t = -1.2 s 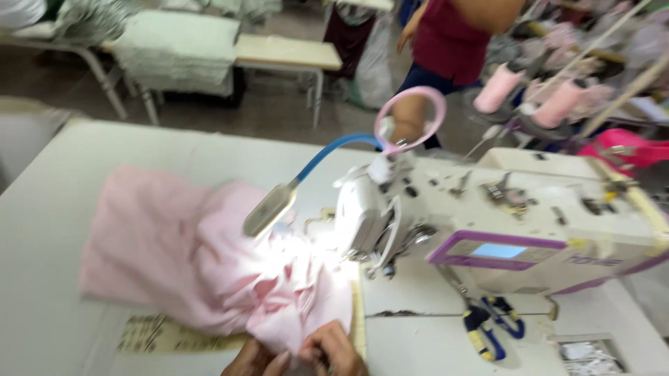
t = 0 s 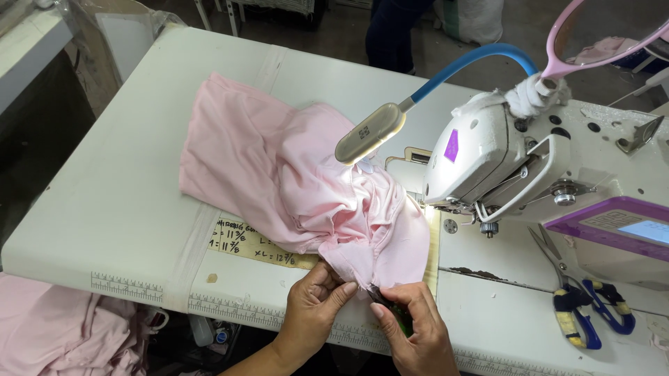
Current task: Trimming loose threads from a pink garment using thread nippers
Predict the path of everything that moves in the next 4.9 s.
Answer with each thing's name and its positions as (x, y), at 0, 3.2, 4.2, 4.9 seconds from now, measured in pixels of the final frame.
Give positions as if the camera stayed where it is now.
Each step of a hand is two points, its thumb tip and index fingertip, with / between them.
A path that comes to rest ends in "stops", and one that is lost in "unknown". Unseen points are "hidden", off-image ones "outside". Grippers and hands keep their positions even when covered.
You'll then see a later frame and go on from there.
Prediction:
green-handled thread nippers: (390, 306) hidden hidden (400, 286)

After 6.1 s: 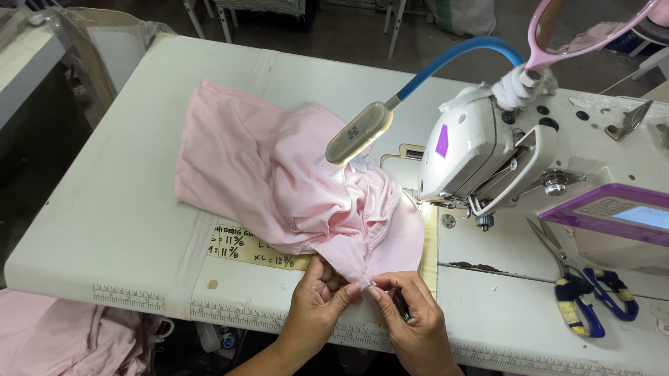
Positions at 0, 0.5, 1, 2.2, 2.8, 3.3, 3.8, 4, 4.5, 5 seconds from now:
pink garment: (297, 183) (297, 183) (297, 183) (295, 181) (291, 182) (285, 182) stops
green-handled thread nippers: (400, 304) (396, 302) (392, 300) (371, 305) (402, 293) (395, 295) (391, 294) (390, 288) (389, 287) (389, 295)
left hand: (361, 284)/(350, 252) (358, 284)/(349, 252) (350, 278)/(350, 254) (351, 277)/(351, 258) (356, 269)/(358, 246) (341, 255)/(333, 255) (352, 281)/(347, 276) (357, 280)/(349, 285) (358, 279)/(365, 271) (358, 246)/(360, 224)
right hand: (375, 292)/(373, 281) (369, 291)/(368, 282) (366, 290)/(368, 265) (381, 304)/(359, 283) (374, 285)/(370, 263) (370, 278)/(365, 278) (364, 283)/(363, 281) (366, 279)/(362, 274) (366, 275)/(364, 279) (364, 288)/(371, 301)

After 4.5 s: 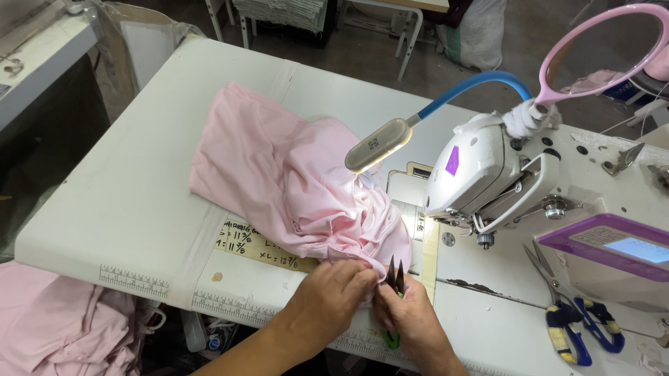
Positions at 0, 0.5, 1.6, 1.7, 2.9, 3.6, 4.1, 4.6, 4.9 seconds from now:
green-handled thread nippers: (394, 292) (394, 300) (406, 288) (403, 284) (408, 298) (399, 287) (387, 285) (397, 288) (393, 305)
left hand: (367, 280)/(375, 272) (371, 248)/(376, 226) (359, 289)/(356, 290) (358, 290)/(355, 291) (357, 277)/(347, 289) (352, 278)/(346, 288) (351, 278)/(349, 292) (350, 279)/(344, 289) (349, 275)/(342, 287)
right hand: (373, 279)/(370, 283) (370, 291)/(375, 305) (373, 288)/(372, 286) (371, 288)/(371, 284) (375, 292)/(374, 283) (364, 283)/(367, 280) (360, 277)/(365, 285) (371, 275)/(364, 278) (360, 296)/(362, 286)

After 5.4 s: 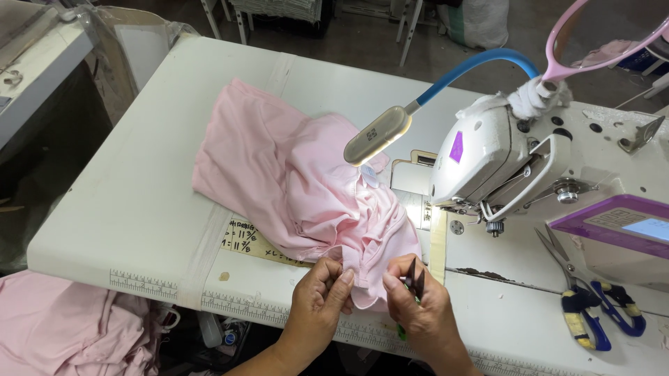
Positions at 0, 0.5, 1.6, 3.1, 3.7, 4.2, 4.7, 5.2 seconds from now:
green-handled thread nippers: (412, 289) (412, 291) (404, 294) (410, 293) (410, 310) (366, 347) (401, 321) (392, 331)
left hand: (352, 276)/(345, 288) (361, 286)/(352, 296) (360, 288)/(353, 298) (367, 286)/(358, 294) (365, 289)/(355, 296) (360, 308)/(349, 310) (367, 297)/(353, 302) (358, 294)/(348, 299)
right hand: (382, 281)/(383, 288) (382, 282)/(380, 285) (378, 285)/(375, 288) (380, 285)/(378, 287) (384, 305)/(379, 293) (370, 348)/(354, 312) (391, 331)/(378, 314) (409, 324)/(378, 303)

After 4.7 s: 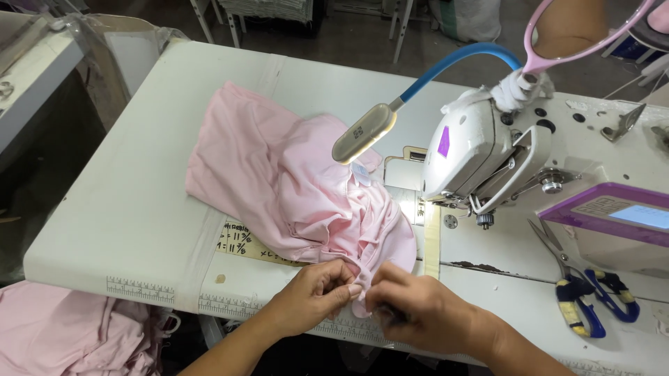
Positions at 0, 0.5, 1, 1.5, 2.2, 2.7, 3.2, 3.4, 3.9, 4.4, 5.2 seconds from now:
green-handled thread nippers: (393, 314) (386, 326) (405, 296) (399, 294) (412, 290) (402, 305) (384, 326) (387, 318) (404, 308) (415, 301) (411, 292)
left hand: (361, 293)/(347, 298) (352, 290)/(342, 295) (360, 283)/(355, 290) (357, 287)/(353, 291) (357, 285)/(351, 294) (353, 289)/(349, 292) (354, 303)/(347, 305) (358, 297)/(347, 299) (359, 294)/(350, 297) (353, 283)/(337, 291) (355, 280)/(354, 283)
right hand: (384, 325)/(371, 309) (403, 319)/(372, 299) (374, 294)/(371, 284) (369, 285)/(366, 282) (384, 283)/(378, 273) (381, 301)/(371, 289) (382, 334)/(365, 320) (392, 326)/(371, 306) (379, 309)/(368, 307) (389, 297)/(383, 282) (379, 291)/(378, 293)

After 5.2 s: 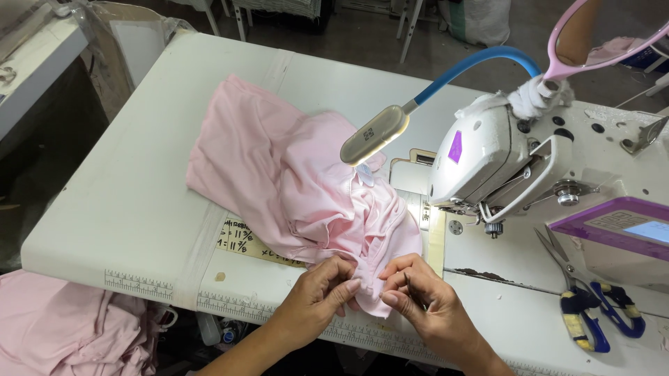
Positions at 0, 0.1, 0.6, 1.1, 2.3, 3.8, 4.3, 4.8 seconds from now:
green-handled thread nippers: (417, 300) (410, 301) (414, 293) (411, 303) (390, 324) (421, 301) (409, 301) (407, 298)
left hand: (359, 284)/(358, 288) (363, 288)/(360, 291) (360, 286)/(355, 291) (360, 289)/(353, 292) (345, 282)/(334, 290) (362, 304)/(359, 295) (361, 302)/(357, 296) (361, 300)/(353, 296)
right hand: (384, 298)/(383, 299) (380, 303)/(375, 304) (380, 293)/(375, 273) (379, 301)/(378, 302) (394, 319)/(385, 307) (395, 290)/(393, 301) (382, 285)/(381, 297) (381, 285)/(377, 292)

